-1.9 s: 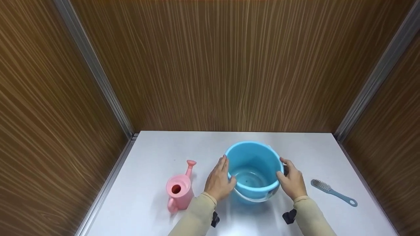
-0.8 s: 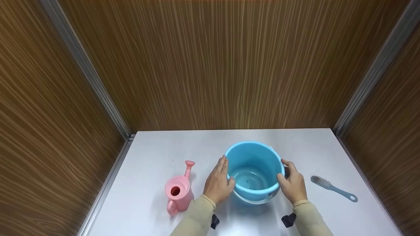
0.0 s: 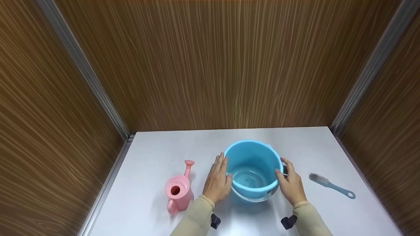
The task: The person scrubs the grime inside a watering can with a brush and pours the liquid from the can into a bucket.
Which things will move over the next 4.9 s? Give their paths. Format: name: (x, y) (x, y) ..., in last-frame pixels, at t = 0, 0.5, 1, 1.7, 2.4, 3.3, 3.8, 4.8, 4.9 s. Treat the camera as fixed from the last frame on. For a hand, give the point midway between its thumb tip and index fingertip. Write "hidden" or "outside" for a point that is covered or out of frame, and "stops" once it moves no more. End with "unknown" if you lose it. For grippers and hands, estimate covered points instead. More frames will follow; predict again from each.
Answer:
left hand: (232, 163) (220, 158) (198, 157) (169, 167) (165, 188) (177, 208) (178, 205) (167, 204) (167, 203)
right hand: (282, 161) (286, 158) (275, 154) (237, 153) (211, 148) (192, 155) (193, 156) (199, 165) (199, 166)

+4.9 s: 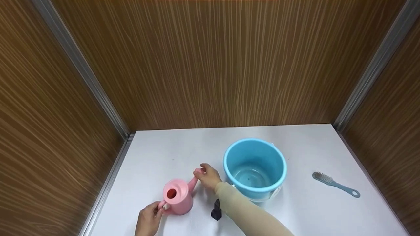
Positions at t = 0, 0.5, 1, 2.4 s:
pink watering can: (178, 196) (178, 196) (179, 196) (186, 169)
left hand: (169, 204) (168, 205) (170, 204) (179, 184)
right hand: (201, 166) (203, 171) (203, 169) (208, 138)

